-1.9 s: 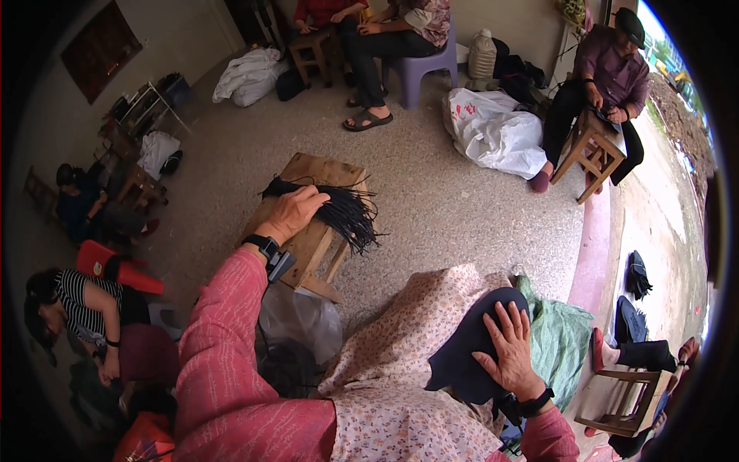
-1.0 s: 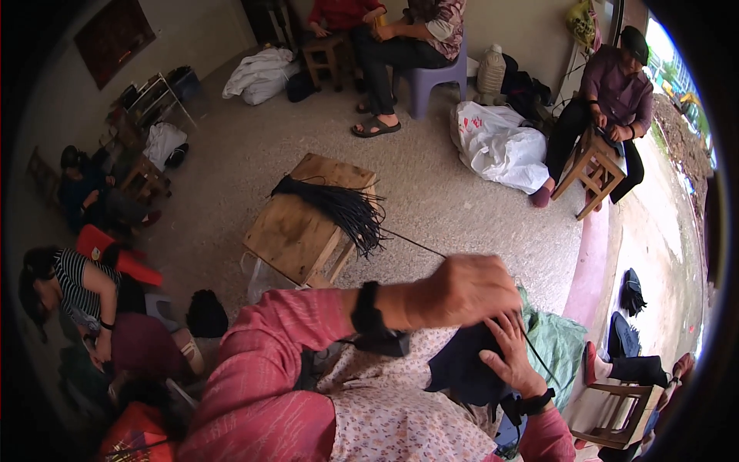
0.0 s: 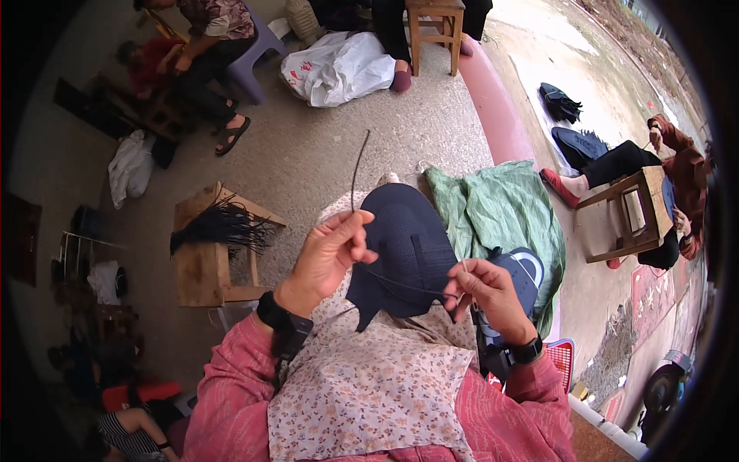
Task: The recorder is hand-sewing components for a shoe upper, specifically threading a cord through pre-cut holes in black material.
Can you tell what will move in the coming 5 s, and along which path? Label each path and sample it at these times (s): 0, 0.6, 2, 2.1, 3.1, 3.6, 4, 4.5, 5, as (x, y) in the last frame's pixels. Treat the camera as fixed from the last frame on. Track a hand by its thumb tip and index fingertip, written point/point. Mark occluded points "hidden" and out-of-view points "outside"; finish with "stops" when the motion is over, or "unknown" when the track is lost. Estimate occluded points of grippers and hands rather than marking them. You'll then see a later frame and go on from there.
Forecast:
navy fabric shoe upper: (403, 252) (407, 253) (419, 235) (419, 234) (419, 237) (419, 234) (407, 256) (416, 240) (413, 261)
black cord: (360, 263) (309, 292) (314, 250) (314, 250) (317, 249) (318, 253) (397, 248) (312, 155) (348, 236)
metal threading needle: (464, 268) (490, 220) (432, 269) (435, 270) (416, 269) (416, 269) (428, 269) (443, 269) (459, 268)
left hand: (354, 216)/(367, 217) (348, 235)/(350, 240) (400, 280)/(397, 257) (401, 279)/(397, 256) (402, 280)/(406, 255) (405, 279)/(410, 249) (382, 286)/(399, 248) (301, 170)/(314, 176) (360, 234)/(366, 241)
right hand: (464, 271)/(453, 273) (488, 232)/(474, 233) (466, 282)/(451, 268) (467, 282)/(451, 268) (436, 279)/(435, 275) (435, 276)/(431, 272) (477, 252)/(473, 245) (462, 204)/(463, 215) (454, 281)/(464, 296)

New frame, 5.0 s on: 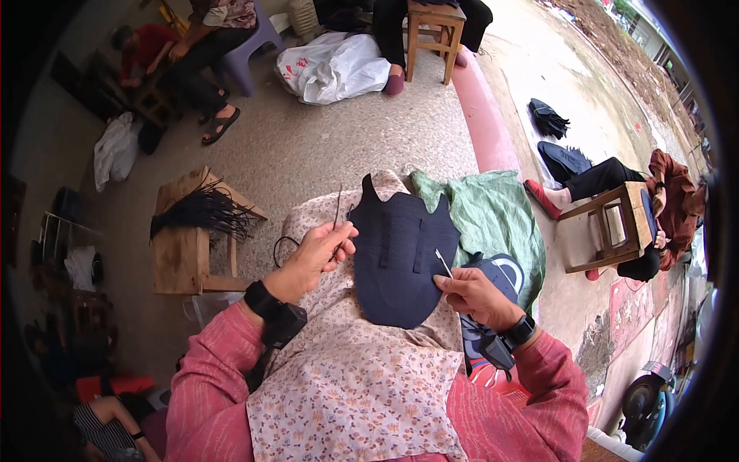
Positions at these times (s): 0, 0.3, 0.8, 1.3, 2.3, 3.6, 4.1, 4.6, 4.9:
black cord: (334, 229) (295, 243) (380, 282) (322, 288) (293, 265) (293, 265) (279, 258) (279, 266) (286, 264)
metal threading needle: (445, 264) (459, 261) (451, 247) (468, 267) (410, 261) (403, 263) (388, 260) (391, 261) (382, 256)
left hand: (347, 226)/(352, 234) (366, 240)/(376, 254) (352, 235)/(368, 252) (220, 248)/(228, 267) (389, 268)/(392, 254) (394, 273)/(397, 250) (356, 243)/(343, 247) (368, 246)/(376, 243) (363, 249)/(362, 247)
right hand: (440, 277)/(449, 292) (454, 267)/(462, 274) (442, 247)/(432, 253) (466, 269)/(470, 274) (429, 268)/(426, 263) (418, 269)/(418, 267) (404, 266)/(409, 260) (400, 265)/(405, 259) (400, 261)/(401, 257)

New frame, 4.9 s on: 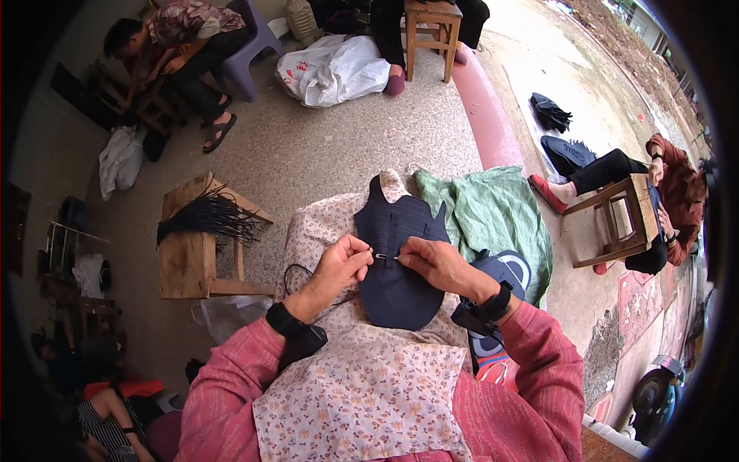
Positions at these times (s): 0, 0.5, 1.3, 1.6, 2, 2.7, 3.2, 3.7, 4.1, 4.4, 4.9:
black cord: (290, 267) (289, 267) (291, 267) (290, 268) (291, 268) (343, 257) (414, 261) (446, 264) (367, 323) (415, 261) (420, 258)
metal threading needle: (386, 256) (387, 256) (390, 255) (389, 256) (391, 257) (387, 258) (452, 261) (506, 257) (445, 277) (431, 296) (463, 251)
left hand: (366, 249)/(365, 248) (375, 261)/(377, 256) (376, 261)/(378, 257) (377, 260)/(379, 257) (383, 260)/(380, 257) (351, 218)/(354, 214) (369, 254)/(373, 240) (365, 281)/(367, 277) (342, 286)/(339, 293) (387, 264)/(384, 252) (398, 239)/(403, 225)
right hand: (403, 261)/(405, 257) (402, 259)/(404, 256) (403, 259)/(405, 259) (403, 260)/(405, 259) (403, 260)/(406, 260) (403, 263)/(406, 264) (471, 270)/(469, 264) (503, 259)/(502, 266) (448, 298)/(446, 287) (439, 307)/(443, 294) (446, 255)/(446, 251)

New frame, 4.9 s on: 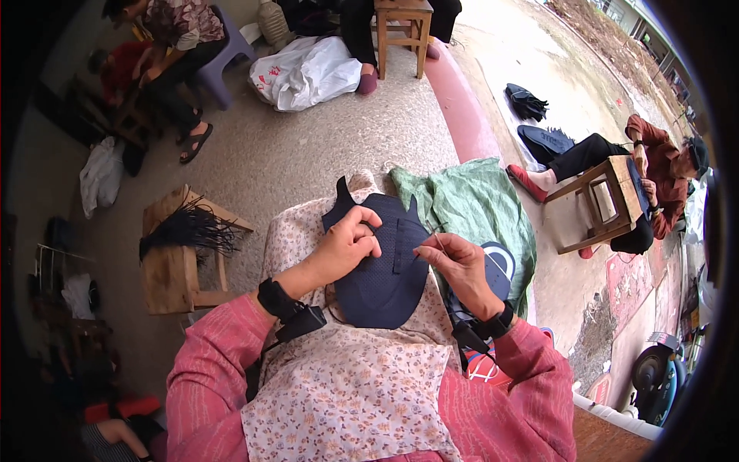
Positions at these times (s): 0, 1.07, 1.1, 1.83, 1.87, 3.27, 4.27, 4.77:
navy fabric shoe upper: (383, 260) (395, 271) (400, 272) (379, 267) (378, 268) (388, 263) (388, 263) (380, 260)
black cord: (398, 256) (430, 233) (432, 231) (396, 271) (396, 271) (389, 256) (365, 267) (380, 225)
metal threading needle: (441, 246) (437, 219) (444, 227) (461, 242) (460, 248) (397, 237) (389, 250) (391, 254)
left hand: (374, 239)/(378, 225) (408, 251)/(415, 218) (406, 249)/(410, 217) (356, 266)/(354, 245) (356, 269)/(355, 247) (371, 252)/(376, 223) (364, 238)/(361, 236) (370, 245)/(370, 242)
right hand: (423, 252)/(423, 247) (434, 247)/(431, 240) (436, 243)/(432, 236) (448, 246)/(447, 250) (449, 249)/(448, 254) (405, 250)/(407, 247) (410, 258)/(404, 249) (409, 262)/(411, 259)

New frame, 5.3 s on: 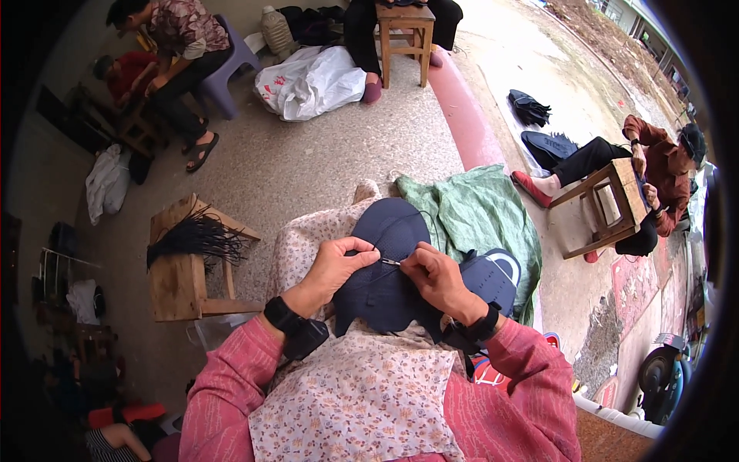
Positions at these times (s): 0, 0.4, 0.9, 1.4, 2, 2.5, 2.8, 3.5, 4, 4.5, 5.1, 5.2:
navy fabric shoe upper: (386, 268) (385, 269) (385, 268) (389, 266) (389, 268) (389, 269) (385, 273) (396, 252) (390, 260) (384, 275) (380, 281) (385, 272)
black cord: (386, 229) (387, 228) (379, 224) (383, 223) (385, 231) (393, 233) (406, 254) (400, 247) (386, 272) (381, 277) (309, 201) (325, 179)
metal threading needle: (391, 262) (386, 260) (377, 261) (378, 261) (377, 262) (393, 266) (412, 245) (450, 200) (415, 192) (399, 205) (446, 266) (453, 259)
left hand: (376, 255)/(376, 252) (379, 252)/(380, 250) (363, 249)/(362, 243) (364, 251)/(364, 247) (366, 271)/(364, 258) (372, 253)/(377, 254) (364, 251)/(369, 250) (387, 244)/(387, 232) (368, 276)/(364, 272) (352, 244)/(357, 246) (260, 159)/(268, 157) (267, 138)/(279, 135)
right hand: (407, 269)/(409, 267) (396, 265)/(398, 261) (396, 265)/(403, 259) (395, 266)/(397, 261) (395, 267)/(397, 263) (410, 272)/(410, 266) (516, 258)/(515, 260) (440, 207)/(435, 207) (412, 200)/(411, 213) (409, 219)/(404, 229) (438, 265)/(432, 267) (442, 269)/(435, 272)

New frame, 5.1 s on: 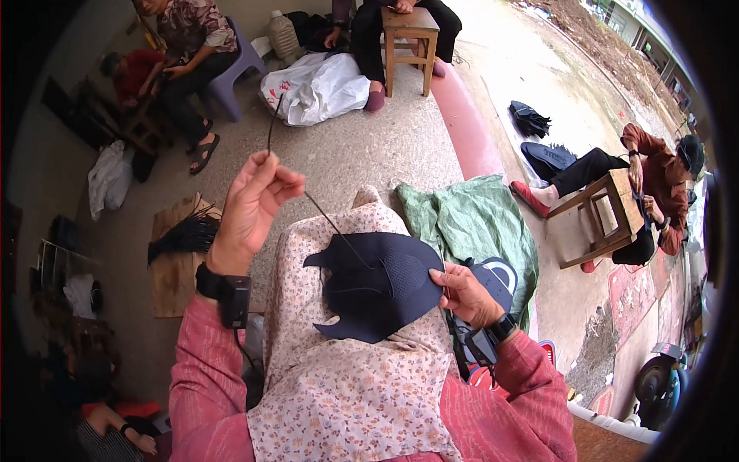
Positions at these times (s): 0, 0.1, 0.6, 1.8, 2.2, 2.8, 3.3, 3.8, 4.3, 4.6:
navy fabric shoe upper: (379, 284) (385, 275) (394, 267) (384, 275) (387, 271) (393, 272) (385, 280) (391, 268) (397, 258) (391, 260)
black cord: (314, 203) (331, 183) (377, 242) (381, 239) (381, 233) (382, 240) (395, 260) (397, 197) (389, 178) (401, 232)
metal threading needle: (443, 271) (450, 265) (472, 259) (392, 260) (398, 248) (382, 217) (402, 235) (408, 175) (423, 160) (414, 248)
left hand: (269, 161)/(276, 159) (278, 140)/(289, 138) (362, 279)/(362, 269) (372, 272)/(373, 259) (379, 298)/(381, 262) (390, 291)/(385, 273) (387, 283)/(391, 272) (402, 226)/(411, 232) (387, 218)/(392, 212) (385, 259)/(387, 235)
right hand: (436, 270)/(430, 273) (439, 275)/(433, 277) (457, 272)/(459, 275) (398, 273)/(402, 271) (400, 262)/(407, 257) (384, 230)/(391, 225) (402, 247)/(401, 248) (403, 190)/(404, 172) (420, 172)/(427, 162) (415, 261)/(417, 257)

